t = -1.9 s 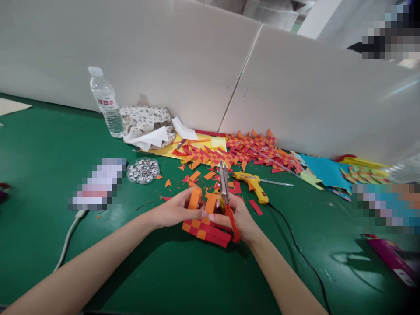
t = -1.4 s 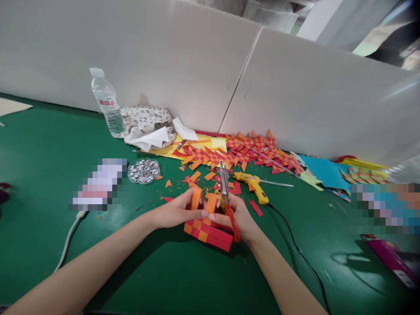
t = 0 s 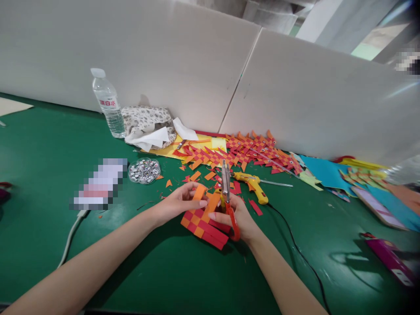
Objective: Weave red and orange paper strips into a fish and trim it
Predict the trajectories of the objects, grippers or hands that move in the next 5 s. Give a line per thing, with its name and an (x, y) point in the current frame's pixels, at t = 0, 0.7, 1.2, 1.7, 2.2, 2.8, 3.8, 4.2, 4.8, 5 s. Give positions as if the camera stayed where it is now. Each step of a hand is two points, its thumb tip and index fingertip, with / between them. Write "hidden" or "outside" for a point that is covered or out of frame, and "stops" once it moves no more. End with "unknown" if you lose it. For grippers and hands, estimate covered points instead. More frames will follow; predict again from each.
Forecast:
red and orange woven paper fish: (202, 221) (203, 221) (203, 221) (203, 223) (203, 224) (203, 225) (203, 218) (207, 209) (208, 206) (205, 202)
scissors with red and yellow handles: (228, 199) (228, 199) (227, 198) (224, 202) (224, 202) (223, 202) (231, 198) (238, 198) (234, 198) (235, 195)
left hand: (206, 203)/(205, 192) (206, 208)/(201, 193) (206, 213)/(203, 196) (207, 217)/(202, 201) (206, 214)/(201, 209) (207, 214)/(204, 211) (206, 210)/(206, 192) (202, 204)/(205, 204) (204, 207)/(210, 207) (205, 204)/(203, 204)
right hand: (210, 219)/(219, 207) (210, 219)/(221, 206) (210, 219)/(220, 207) (207, 223)/(217, 208) (208, 224)/(217, 209) (208, 224)/(217, 209) (211, 216)/(222, 205) (217, 210)/(228, 201) (214, 213)/(225, 202) (214, 207)/(226, 200)

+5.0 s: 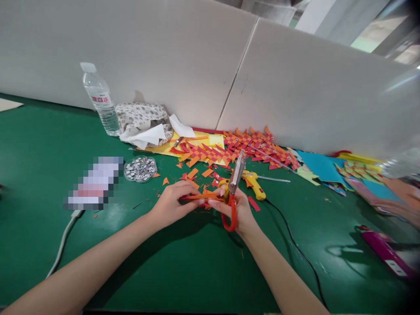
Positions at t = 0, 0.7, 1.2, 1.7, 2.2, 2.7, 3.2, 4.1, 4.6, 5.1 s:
red and orange woven paper fish: (201, 199) (195, 186) (171, 163) (186, 174) (187, 175) (187, 174) (187, 174) (186, 174) (182, 168) (177, 163)
scissors with red and yellow handles: (232, 192) (229, 191) (229, 189) (219, 195) (216, 198) (216, 197) (217, 197) (217, 195) (220, 193) (227, 187)
left hand: (202, 202)/(200, 201) (203, 196)/(199, 185) (181, 169)/(177, 166) (190, 185)/(187, 179) (192, 188)/(188, 177) (193, 188)/(189, 176) (194, 188)/(190, 177) (192, 188)/(188, 177) (188, 180)/(182, 172) (176, 165)/(179, 163)
right hand: (210, 204)/(223, 197) (209, 199)/(219, 192) (216, 194)/(225, 190) (210, 209)/(218, 190) (208, 209)/(215, 197) (206, 210)/(221, 202) (207, 211)/(218, 203) (208, 209)/(218, 199) (211, 207)/(219, 192) (216, 194)/(225, 188)

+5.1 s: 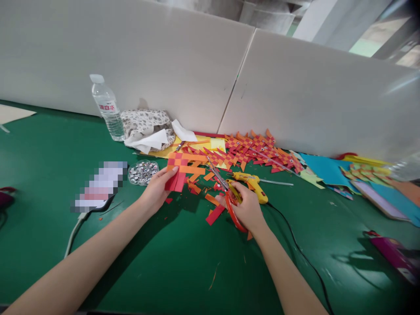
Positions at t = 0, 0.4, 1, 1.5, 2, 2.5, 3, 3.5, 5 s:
red and orange woven paper fish: (179, 167) (185, 169) (177, 164) (183, 172) (187, 179) stops
scissors with red and yellow handles: (228, 191) (228, 191) (219, 197) (219, 195) (216, 196) stops
left hand: (178, 169)/(181, 167) (184, 175)/(183, 172) (184, 175)/(180, 170) (188, 177)/(187, 174) (195, 187)/(194, 184) stops
right hand: (217, 197)/(226, 191) (216, 197)/(225, 192) (209, 211)/(219, 195) (210, 206)/(221, 192) (209, 204)/(220, 190) (206, 206)/(218, 192) (205, 208)/(217, 195) (204, 209)/(217, 200) (207, 206)/(221, 204)

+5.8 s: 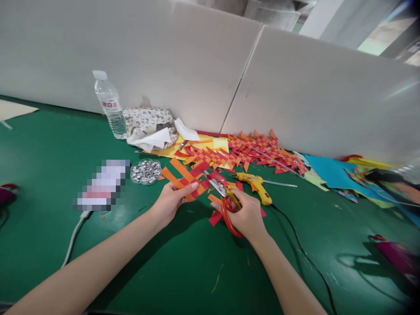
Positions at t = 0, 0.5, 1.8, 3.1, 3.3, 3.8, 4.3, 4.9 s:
red and orange woven paper fish: (187, 179) (194, 184) (204, 193) (202, 197) (202, 198) (200, 201) (200, 202) (193, 194)
scissors with red and yellow handles: (224, 195) (243, 187) (220, 195) (216, 198) (216, 198) (216, 198) (217, 198) (222, 193)
left hand: (198, 185)/(198, 182) (201, 188)/(191, 182) (197, 182)/(198, 185) (199, 186)/(199, 190) (200, 186)/(198, 191) (199, 186)/(199, 190) (204, 191)/(202, 194) (196, 183)/(188, 181)
right hand: (214, 204)/(226, 200) (230, 188)/(236, 189) (211, 203)/(223, 192) (207, 206)/(217, 199) (207, 207)/(219, 203) (207, 207)/(220, 207) (208, 205)/(220, 207) (213, 198)/(226, 202)

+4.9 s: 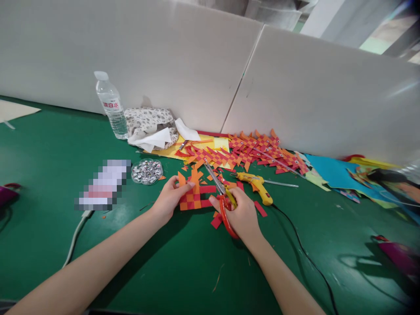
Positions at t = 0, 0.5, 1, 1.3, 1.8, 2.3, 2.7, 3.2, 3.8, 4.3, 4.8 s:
red and orange woven paper fish: (194, 194) (192, 193) (192, 196) (192, 196) (194, 199) (193, 194) (202, 195) (212, 205) (198, 217) (200, 196) (198, 214)
scissors with red and yellow handles: (223, 192) (218, 195) (216, 196) (216, 198) (215, 198) (227, 189) (233, 192) (239, 190) (232, 197) (252, 187) (237, 194)
left hand: (196, 183)/(189, 181) (196, 180)/(194, 181) (198, 183)/(196, 184) (198, 183)/(196, 184) (202, 187)/(199, 188) (194, 179)/(192, 180) (207, 196)/(208, 194) (213, 209)/(219, 206) (209, 199)/(205, 184) (202, 189)/(199, 187) (206, 196)/(206, 201)
right hand: (213, 198)/(226, 202) (210, 202)/(222, 201) (209, 205)/(221, 204) (208, 206)/(220, 205) (207, 206)/(220, 206) (217, 196)/(232, 205) (218, 193)/(222, 197) (220, 193)/(226, 197) (210, 209)/(222, 202) (232, 190)/(237, 193) (215, 207)/(226, 203)

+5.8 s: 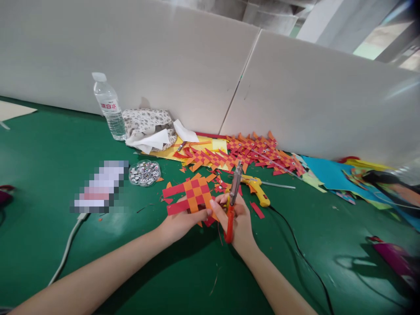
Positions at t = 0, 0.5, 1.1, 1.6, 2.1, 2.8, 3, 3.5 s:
red and orange woven paper fish: (194, 195) (175, 177) (172, 175) (174, 176) (174, 177) (172, 173) (171, 173) (175, 177)
scissors with red and yellow handles: (232, 199) (226, 195) (216, 199) stops
left hand: (212, 210)/(213, 205) (193, 184)/(191, 182) (193, 185)/(195, 181) (195, 187)/(196, 182) (195, 187)/(197, 182) (190, 180)/(188, 175) (190, 180)/(187, 176) (192, 183)/(189, 181)
right hand: (210, 204)/(222, 204) (214, 200)/(227, 195) (206, 209)/(220, 202) (205, 211)/(218, 201) (206, 209)/(221, 207) stops

